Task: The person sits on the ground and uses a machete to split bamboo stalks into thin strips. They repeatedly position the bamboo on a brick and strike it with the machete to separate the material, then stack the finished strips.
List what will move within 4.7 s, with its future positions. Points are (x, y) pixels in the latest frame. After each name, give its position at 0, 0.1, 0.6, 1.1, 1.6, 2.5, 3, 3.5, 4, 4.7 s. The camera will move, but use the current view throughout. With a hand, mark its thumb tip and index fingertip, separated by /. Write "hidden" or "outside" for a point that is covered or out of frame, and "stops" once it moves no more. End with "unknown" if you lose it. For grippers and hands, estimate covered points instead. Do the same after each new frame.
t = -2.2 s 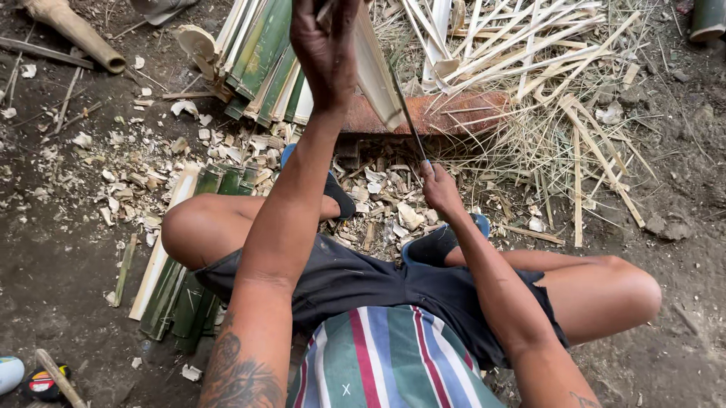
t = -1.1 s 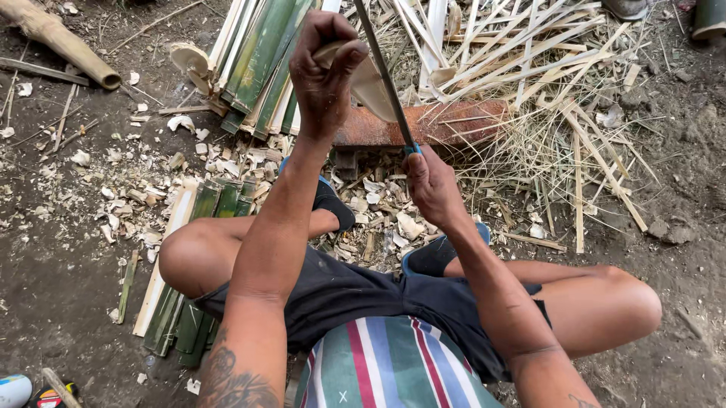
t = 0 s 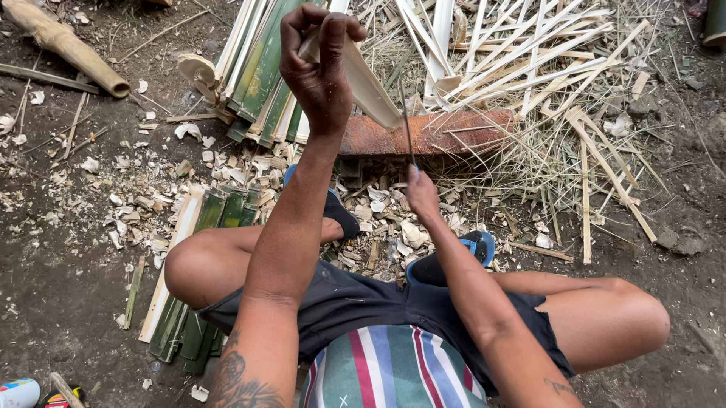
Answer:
machete with blue handle: (407, 130) (408, 139) (414, 129) (400, 117) (392, 99) (392, 80) (404, 133) (404, 121) (513, 149) (401, 86)
split green bamboo slat: (363, 82) (363, 89) (363, 80) (362, 85) (376, 76) (378, 72) (369, 72) (349, 71) (383, 74) (374, 77)
left hand: (336, 28)/(333, 20) (335, 26)/(332, 19) (316, 22)/(315, 17) (327, 33)/(331, 32) (383, 49)/(374, 15) (387, 19)/(369, 11) (361, 15)/(344, 6) (331, 39)/(278, 22) (369, 63)/(348, 39) (350, 33)/(358, 23)
right hand: (410, 163)/(409, 184) (415, 166)/(413, 188) (413, 161)/(413, 178) (412, 172)/(410, 186) (415, 170)/(409, 185) (408, 149)/(399, 164) (410, 165)/(407, 185) (407, 170)/(410, 185) (504, 167)/(489, 188) (420, 167)/(410, 175)

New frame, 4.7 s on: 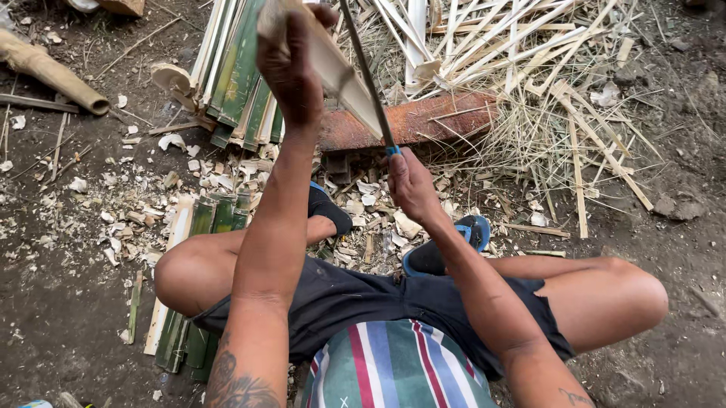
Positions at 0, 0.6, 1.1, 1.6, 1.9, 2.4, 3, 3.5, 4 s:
machete with blue handle: (368, 79) (372, 100) (392, 131) (388, 122) (363, 90) (365, 91) (381, 115) (397, 145) (290, 149)
split green bamboo slat: (335, 74) (329, 97) (324, 100) (310, 74) (334, 72) (331, 66) (327, 75) (323, 75) (199, 86)
left hand: (303, 31)/(311, 20) (283, 51)/(305, 55) (270, 53)/(295, 61) (284, 55)/(271, 17) (347, 44)/(300, 9) (328, 22)/(286, 8) (320, 21)/outside (315, 25)/outside (216, 118)/(178, 91)
right hand: (395, 160)/(387, 168) (400, 170)/(402, 183) (406, 170)/(408, 187) (402, 162)/(403, 180) (393, 169)/(391, 184) (388, 161)/(388, 179) (407, 165)/(408, 183) (411, 173)/(414, 187) (336, 185)/(348, 193)

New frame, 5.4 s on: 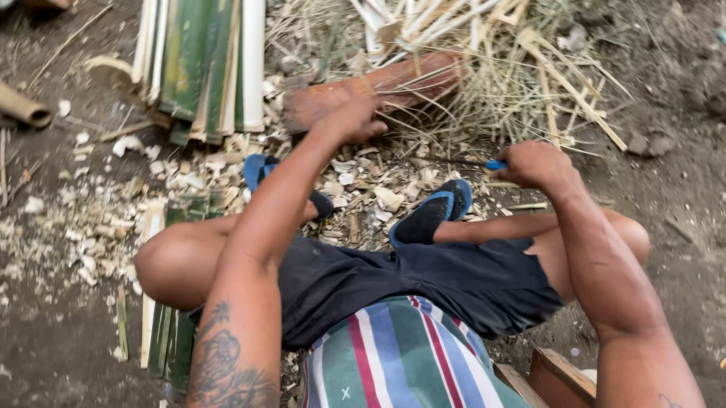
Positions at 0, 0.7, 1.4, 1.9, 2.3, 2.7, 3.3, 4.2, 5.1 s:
machete with blue handle: (456, 162) (547, 142) (573, 72) (528, 52) (411, 62) (333, 100) (332, 88) (416, 54) (428, 76)
split green bamboo slat: (253, 62) (253, 62) (253, 62) (253, 62) (253, 62) (266, 54) (283, 53) (317, 36) (393, 88)
pile of thin bamboo strips and shavings: (482, 40) (464, 41) (480, 31) (474, 32) (473, 7) stops
left hand: (381, 130)/(377, 111) (426, 172)/(404, 139) (469, 75)/(460, 88) (404, 67)/(399, 64) (351, 103)/(346, 101) (283, 121)/(276, 116) (293, 116)/(283, 113) (324, 29)/outside (411, 131)/(399, 63)
right hand: (495, 179)/(496, 165) (592, 168)/(601, 159) (612, 123)/(614, 122) (554, 111)/(556, 110) (433, 118)/(443, 106) (351, 133)/(352, 140) (354, 133)/(363, 137) (428, 142)/(439, 117) (438, 161)/(435, 123)

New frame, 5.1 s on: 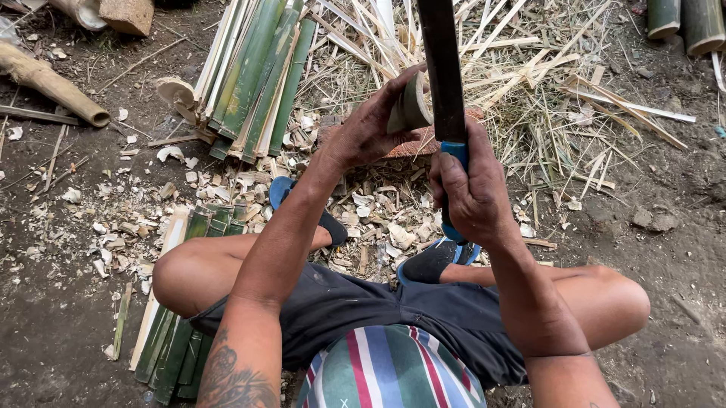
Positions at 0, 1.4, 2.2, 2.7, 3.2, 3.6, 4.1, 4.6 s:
machete with blue handle: (444, 74) (439, 65) (416, 41) (382, 130) (378, 96) (413, 112) (412, 123) (389, 75)
split green bamboo slat: (411, 108) (424, 106) (405, 92) (383, 125) (349, 81) (397, 10) (424, 4) (365, 87)
right hand: (445, 152)/(445, 118) (457, 156)/(471, 136) (445, 127)/(458, 115) (419, 161)/(424, 152) (381, 165)/(392, 162) (403, 128)/(411, 118) (398, 136)/(405, 127) (397, 150)/(405, 139)

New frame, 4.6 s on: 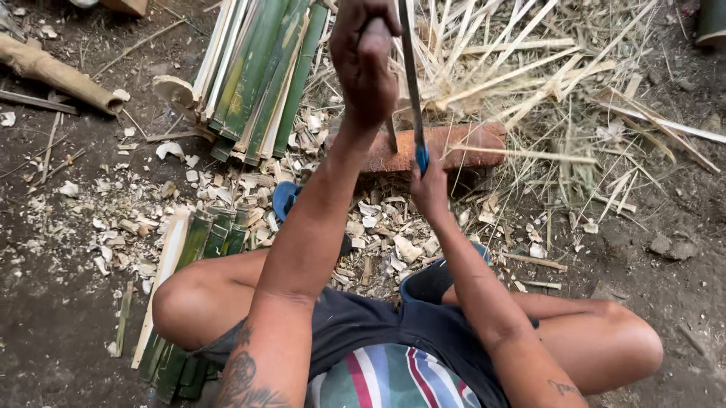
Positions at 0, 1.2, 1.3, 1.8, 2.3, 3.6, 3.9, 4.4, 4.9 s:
machete with blue handle: (412, 85) (505, 170) (479, 172) (416, 112) (425, 145) (403, 125) (390, 114) (411, 141) (394, 100)
split green bamboo slat: (388, 113) (393, 123) (401, 132) (403, 131) (388, 123) (382, 123) (382, 118) (384, 105) (389, 105)
left hand: (380, 25)/(397, 31) (374, 63)/(370, 51) (395, 67)/(387, 59) (402, 93)/(389, 80) (376, 73)/(373, 66) (362, 86)/(360, 47) (381, 86)/(371, 66) (376, 59)/(365, 48) (383, 55)/(368, 47)
right hand: (414, 167)/(424, 154) (487, 186)/(495, 187) (472, 193)/(480, 192) (438, 211)/(427, 214) (436, 180)/(435, 200) (422, 183)/(419, 201) (415, 201)/(410, 214) (424, 180)/(421, 201) (411, 179)/(407, 193)

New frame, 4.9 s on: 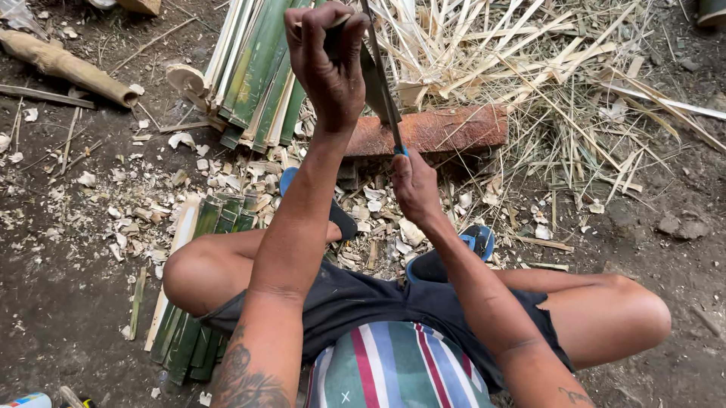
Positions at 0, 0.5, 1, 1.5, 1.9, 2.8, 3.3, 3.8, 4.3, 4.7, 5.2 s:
machete with blue handle: (383, 85) (379, 89) (407, 131) (412, 134) (402, 123) (381, 103) (369, 96) (371, 87) (377, 87) (381, 108) (399, 132)
split green bamboo slat: (370, 77) (353, 73) (314, 44) (346, 44) (346, 85) (341, 82) (350, 77) (354, 73) (347, 76) (351, 81) (335, 80)
left hand: (361, 28)/(347, 22) (331, 31)/(262, 6) (358, 77)/(344, 65) (365, 69)/(354, 60) (329, 58)/(332, 37) (299, 33)/(333, 37) (365, 53)/(323, 19) (360, 33)/(308, 5) (329, 20)/(284, 5) (343, 27)/(307, 6) (324, 29)/(287, 1)
right hand: (402, 160)/(400, 176) (398, 165)/(398, 179) (421, 176)/(417, 196) (425, 177)/(419, 195) (414, 177)/(416, 189) (406, 182)/(406, 192) (394, 176)/(393, 189) (395, 167)/(395, 180) (399, 165)/(400, 179) (409, 166)/(411, 184) (417, 171)/(421, 191)

